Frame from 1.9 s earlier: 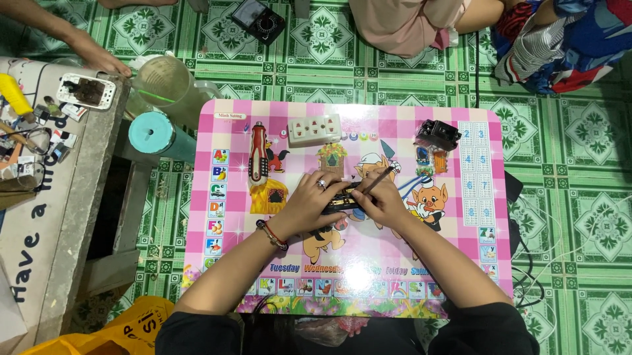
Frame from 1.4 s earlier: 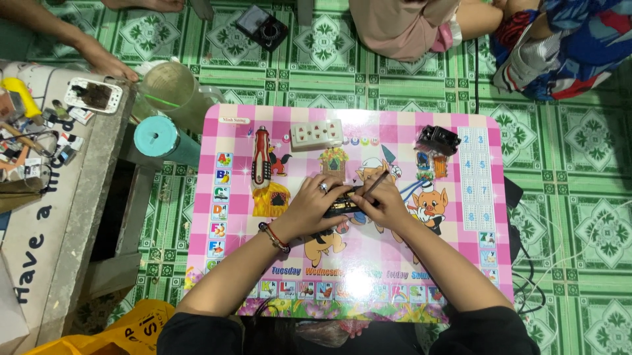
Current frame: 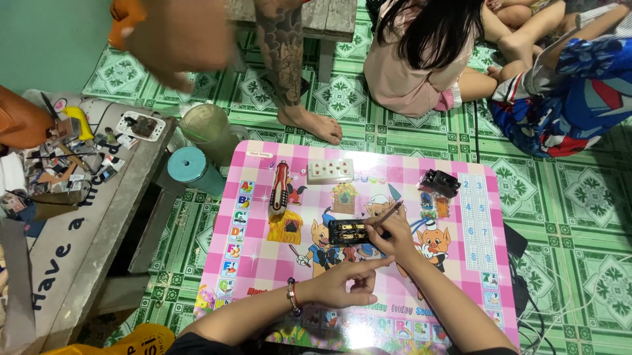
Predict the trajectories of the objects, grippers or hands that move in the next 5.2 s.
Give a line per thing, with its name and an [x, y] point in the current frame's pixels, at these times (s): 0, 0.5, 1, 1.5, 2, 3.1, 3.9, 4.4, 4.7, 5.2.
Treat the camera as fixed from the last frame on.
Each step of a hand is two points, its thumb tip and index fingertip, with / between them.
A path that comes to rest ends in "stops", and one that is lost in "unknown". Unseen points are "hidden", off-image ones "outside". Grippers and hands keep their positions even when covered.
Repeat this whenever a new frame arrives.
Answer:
long thin metal file: [386, 215] [385, 220] [397, 217] [392, 221] [390, 227] [385, 224] [390, 230] [390, 224] [387, 227] [389, 230]
left hand: [374, 298]/[393, 257] [348, 242]/[355, 234] [327, 239]/[340, 209] [345, 241]/[357, 215] [342, 250]/[354, 226] stops
right hand: [368, 226]/[364, 225] [367, 228]/[374, 236] [375, 226]/[375, 233] [371, 228]/[371, 231] [367, 228]/[375, 233] [375, 227]/[367, 227] [375, 233]/[366, 232] [374, 232]/[367, 227] [365, 235]/[371, 236] [366, 237]/[369, 234]

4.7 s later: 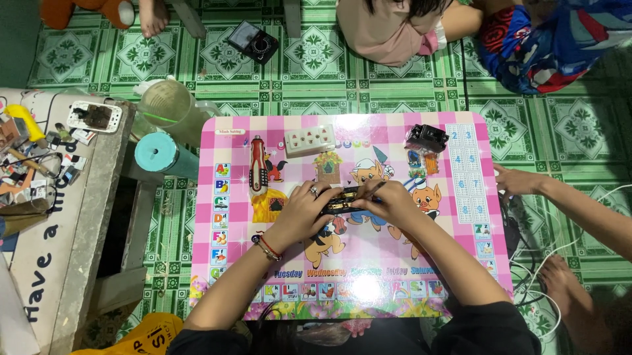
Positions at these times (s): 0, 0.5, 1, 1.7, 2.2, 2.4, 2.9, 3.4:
black socket base with brass contacts: [343, 201] [345, 201] [351, 202] [353, 200] [358, 197] [360, 197] [356, 198] [354, 197]
long thin metal file: [374, 189] [376, 193] [395, 175] [403, 176] [401, 178] [401, 180] [398, 183] [395, 184]
left hand: [331, 217]/[340, 190] [331, 217]/[340, 189] [339, 217]/[344, 189] [342, 204]/[342, 183] [342, 199]/[341, 195] stops
right hand: [352, 201]/[358, 201] [353, 203]/[356, 199] [380, 173]/[370, 178] [383, 175]/[371, 182] [383, 179]/[371, 187] [381, 180]/[367, 188] [380, 183]/[369, 189] [374, 185]/[368, 189]

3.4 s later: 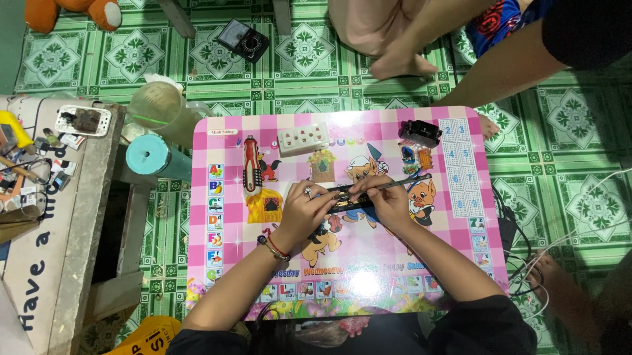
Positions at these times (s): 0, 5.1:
long thin metal file: [389, 184] [352, 179]
right hand: [368, 186]/[362, 189] [343, 188]/[346, 186]

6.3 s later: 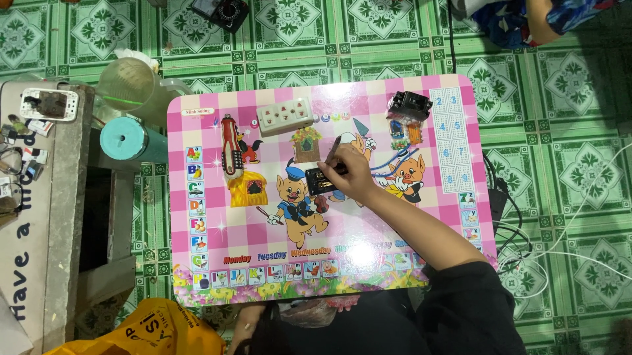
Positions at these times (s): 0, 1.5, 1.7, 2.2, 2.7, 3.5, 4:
black socket base with brass contacts: [328, 179] [332, 182] [333, 182] [339, 179] [350, 177] stops
long thin metal file: [332, 153] hidden hidden [375, 130] [400, 114] [399, 125] [401, 132]
right hand: [322, 163]/[329, 165] [325, 171]/[325, 171] [325, 171]/[327, 171] [356, 145]/[354, 143] [381, 122]/[384, 116] [378, 131]/[384, 126] [382, 138]/[388, 133]

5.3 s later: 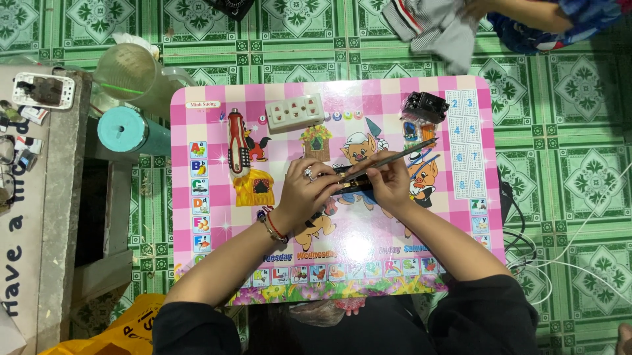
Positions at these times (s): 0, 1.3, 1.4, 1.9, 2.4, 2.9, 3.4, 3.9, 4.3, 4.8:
black socket base with brass contacts: [352, 179] [350, 185] [349, 184] [345, 184] [342, 186] stops
long thin metal file: [391, 158] [390, 156] [386, 157] [369, 165] [362, 168] [356, 164] [360, 165] [355, 172] stops
left hand: [340, 182]/[338, 179] [348, 199]/[343, 172] [344, 200]/[340, 170] stops
right hand: [368, 167]/[371, 160] [359, 170]/[366, 155] [358, 170]/[364, 156] [349, 177]/[351, 163] [342, 179]/[345, 166] [339, 179]/[342, 168] [345, 178]/[337, 174] [341, 182]/[339, 179] stops

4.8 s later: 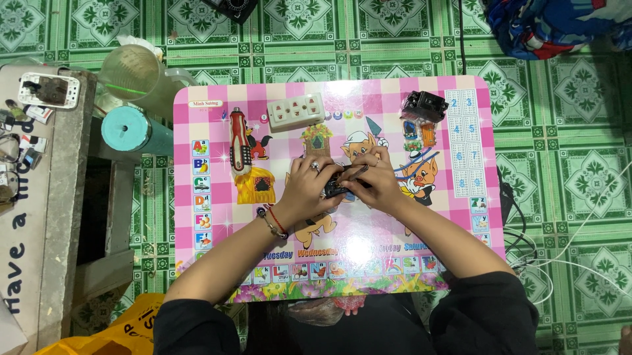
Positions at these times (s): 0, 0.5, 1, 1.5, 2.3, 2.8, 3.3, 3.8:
long thin metal file: [355, 174] [388, 166] [368, 172] [361, 170] [374, 180] [357, 166] [379, 171] [396, 165]
left hand: [343, 195]/[340, 170] [342, 196]/[340, 170] [341, 195]/[340, 170] [342, 196]/[340, 170] [339, 196]/[339, 170] [340, 194]/[339, 170] [340, 195]/[341, 170] [341, 181]/[340, 178]
right hand: [340, 181]/[342, 177] [354, 173]/[356, 171] [344, 183]/[353, 176] [342, 179]/[344, 176] [347, 183]/[343, 176] [339, 181]/[342, 174] [349, 181]/[348, 171] [358, 173]/[360, 167]

